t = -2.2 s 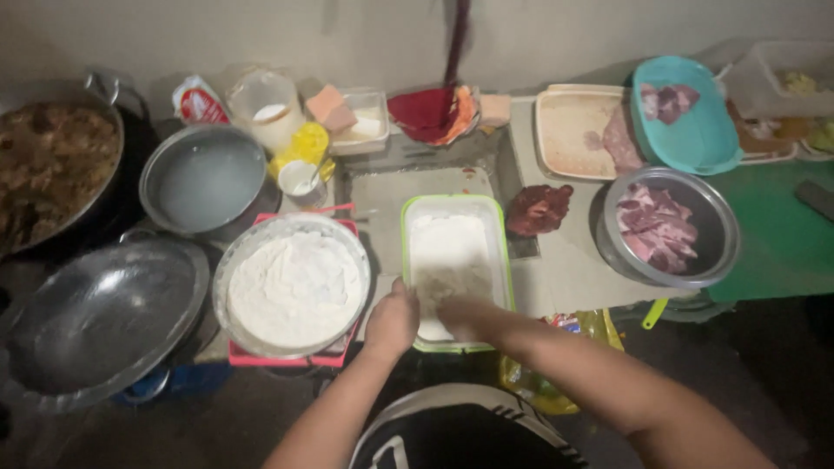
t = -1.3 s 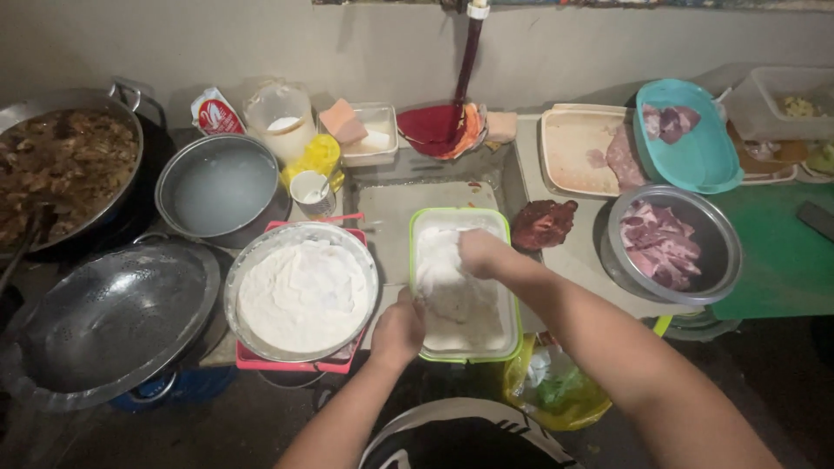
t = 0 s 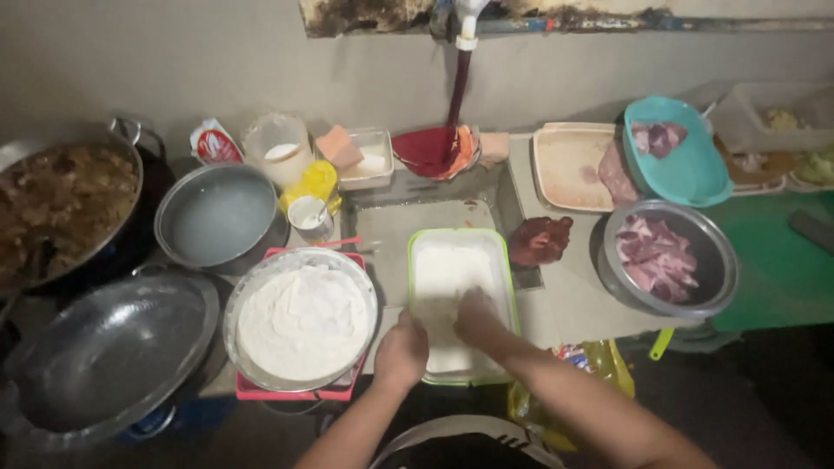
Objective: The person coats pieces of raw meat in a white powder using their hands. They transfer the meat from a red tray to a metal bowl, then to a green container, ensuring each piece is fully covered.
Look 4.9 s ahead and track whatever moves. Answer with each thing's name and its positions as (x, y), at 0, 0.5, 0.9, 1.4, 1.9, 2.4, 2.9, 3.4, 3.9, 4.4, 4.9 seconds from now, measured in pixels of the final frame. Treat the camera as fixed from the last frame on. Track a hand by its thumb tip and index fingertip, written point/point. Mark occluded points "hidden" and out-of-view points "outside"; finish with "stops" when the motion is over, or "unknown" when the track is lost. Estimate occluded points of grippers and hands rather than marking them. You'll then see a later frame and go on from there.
green-rimmed plastic container: (461, 305) (463, 302) (461, 304) (460, 304) (465, 305) (466, 301) (461, 301) (467, 308) (460, 244) (471, 296) (466, 319)
flour-coated meat slice: hidden (445, 300) (439, 299) (431, 298) (433, 292) (434, 293) (443, 300) (446, 296) (465, 248) (459, 257) hidden
left hand: (417, 324)/(413, 322) (413, 325)/(410, 315) (414, 319)/(412, 319) (413, 323)/(410, 314) (416, 323)/(412, 317) (417, 323)/(412, 313) (414, 320)/(409, 319) (421, 327)/(424, 319) (419, 286)/(414, 282) (420, 326)/(427, 323) (431, 324)/(430, 338)
right hand: (470, 320)/(475, 314) (451, 284)/(447, 279) (460, 330)/(463, 335) (449, 290)/(452, 265) (454, 280)/(456, 273) (440, 284)/(454, 278) (451, 293)/(460, 286) (474, 288)/(471, 277) (494, 247)/(506, 240) (483, 238)/(466, 229) (434, 339)/(439, 341)

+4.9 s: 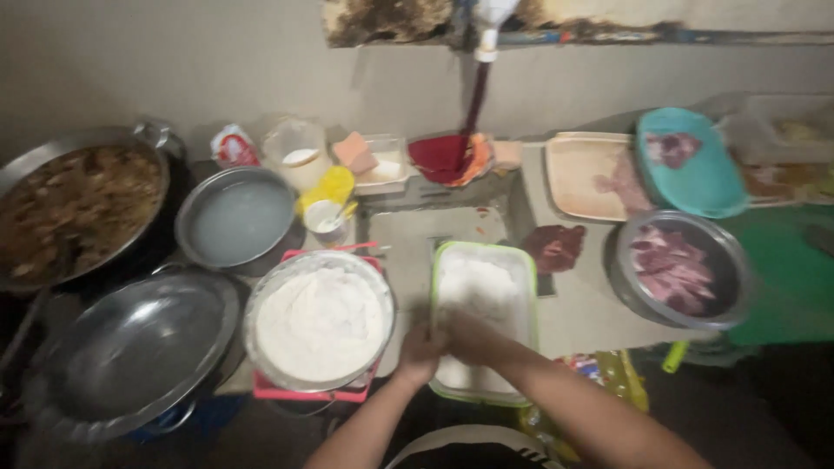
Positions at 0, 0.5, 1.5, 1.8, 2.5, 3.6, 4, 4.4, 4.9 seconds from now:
flour-coated meat slice: hidden hidden (336, 288) (269, 247) (259, 220) (220, 176) (222, 184) (240, 195) (242, 162)
left hand: (448, 326)/(446, 340) (359, 297)/(363, 290) (327, 272)/(328, 271) (264, 219)/(266, 218) (257, 229)/(250, 230) (224, 159)/(229, 159) (218, 162)/(220, 163) (234, 178)/(235, 181) (228, 147)/(228, 147)
right hand: (448, 342)/(453, 344) (470, 369)/(459, 349) (467, 367)/(466, 354) (457, 378)/(463, 341) (471, 371)/(476, 353) (459, 367)/(461, 332) (453, 368)/(457, 329) (462, 356)/(475, 328) (456, 329)/(473, 303)

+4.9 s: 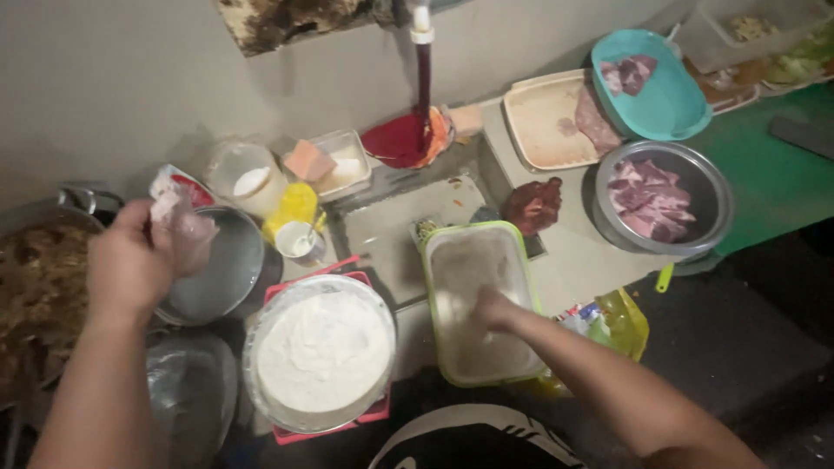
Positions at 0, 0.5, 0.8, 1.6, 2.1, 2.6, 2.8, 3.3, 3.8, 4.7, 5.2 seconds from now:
flour-coated meat slice: (184, 228) (470, 301) (487, 330) hidden hidden hidden hidden hidden hidden (467, 265) hidden
left hand: (163, 213)/(163, 209) (445, 290)/(445, 283) (441, 325)/(427, 316) (434, 328)/(431, 329) (437, 327)/(431, 331) (436, 326)/(428, 326) (436, 327)/(432, 324) (438, 329)/(436, 332) stops
right hand: (457, 317)/(467, 285) (504, 240)/(493, 236) (483, 278)/(482, 260) (468, 325)/(469, 315) (463, 307)/(465, 297) (487, 336)/(480, 316) (484, 337)/(487, 325) (465, 322)/(471, 312) (460, 351)/(460, 344) (479, 267)/(498, 259) (487, 311)/(480, 302)

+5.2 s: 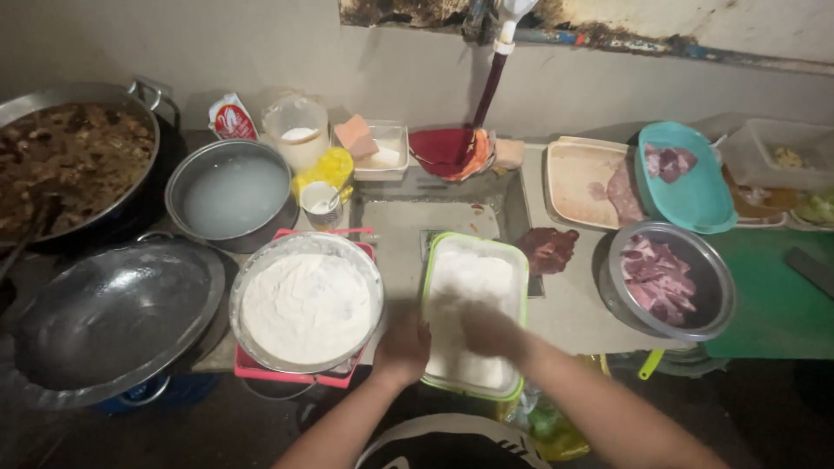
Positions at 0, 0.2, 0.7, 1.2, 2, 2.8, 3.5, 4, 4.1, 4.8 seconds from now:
flour-coated meat slice: hidden hidden hidden (336, 276) (253, 192) (264, 200) (234, 191) (231, 164) (222, 149) (280, 140)
left hand: (426, 321)/(420, 326) (424, 327)/(419, 324) (326, 266)/(333, 260) (321, 263)/(324, 252) (237, 165)/(234, 169) (251, 204)/(246, 207) (225, 174)/(227, 180) (206, 146)/(209, 144) (203, 141)/(201, 139) (268, 134)/(260, 135)
right hand: (474, 331)/(470, 322) (458, 359)/(463, 355) (455, 358)/(448, 341) (443, 364)/(457, 356) (461, 363)/(459, 340) (464, 364)/(465, 349) (444, 372)/(449, 330) (436, 370)/(445, 326) (439, 368)/(442, 329) (468, 286)/(475, 288)

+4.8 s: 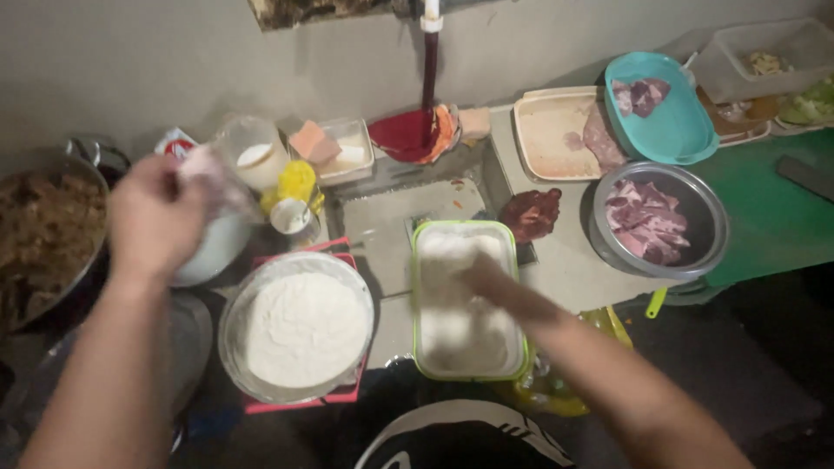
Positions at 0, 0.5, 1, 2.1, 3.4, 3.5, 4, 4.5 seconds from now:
green-rimmed plastic container: (468, 300) (468, 300) (456, 297) (458, 293) stops
flour-coated meat slice: (214, 182) (459, 317) hidden hidden hidden hidden hidden hidden
left hand: (201, 178)/(194, 180) (425, 302)/(418, 287) (408, 308)/(404, 293) (406, 302)/(402, 289) (411, 299)/(406, 295) (412, 301)/(406, 292) (413, 301)/(405, 289) (411, 302)/(409, 286)
right hand: (461, 265)/(469, 266) (472, 269)/(476, 258) (462, 312)/(458, 302) (468, 339)/(467, 324) (444, 331)/(443, 326) (453, 338)/(449, 327) (476, 298)/(472, 289) (462, 304)/(472, 305)

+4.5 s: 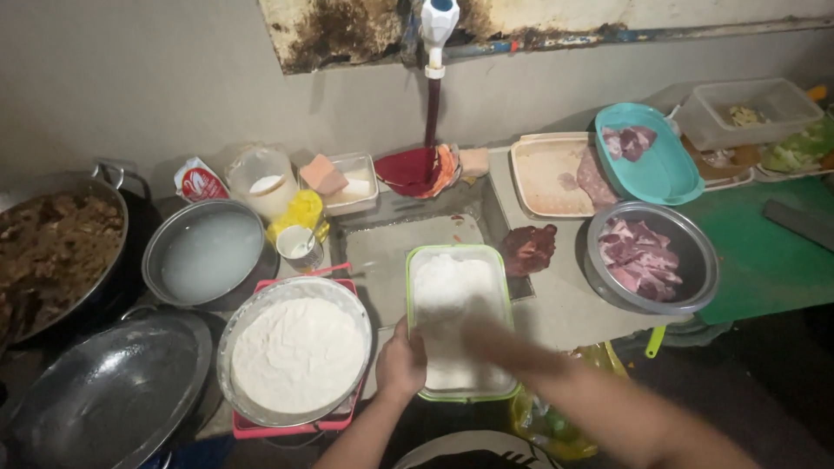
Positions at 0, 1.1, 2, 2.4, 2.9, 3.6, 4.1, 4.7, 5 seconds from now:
flour-coated meat slice: hidden (452, 303) hidden hidden (443, 302) (440, 307) (457, 322) hidden hidden
left hand: (415, 333)/(413, 318) (417, 333)/(413, 318) (418, 335)/(414, 320) (419, 339)/(419, 342) (421, 339)/(418, 340) (419, 337)/(413, 323) (419, 338)/(414, 324) (419, 335)/(414, 324) (421, 336)/(414, 337)
right hand: (464, 341)/(475, 342) (456, 291)/(445, 277) (446, 297)/(440, 288) (441, 288)/(448, 288) (444, 309)/(450, 289) (452, 317)/(450, 301) (462, 319)/(467, 312) (459, 304)/(455, 306) (448, 363)/(456, 375)

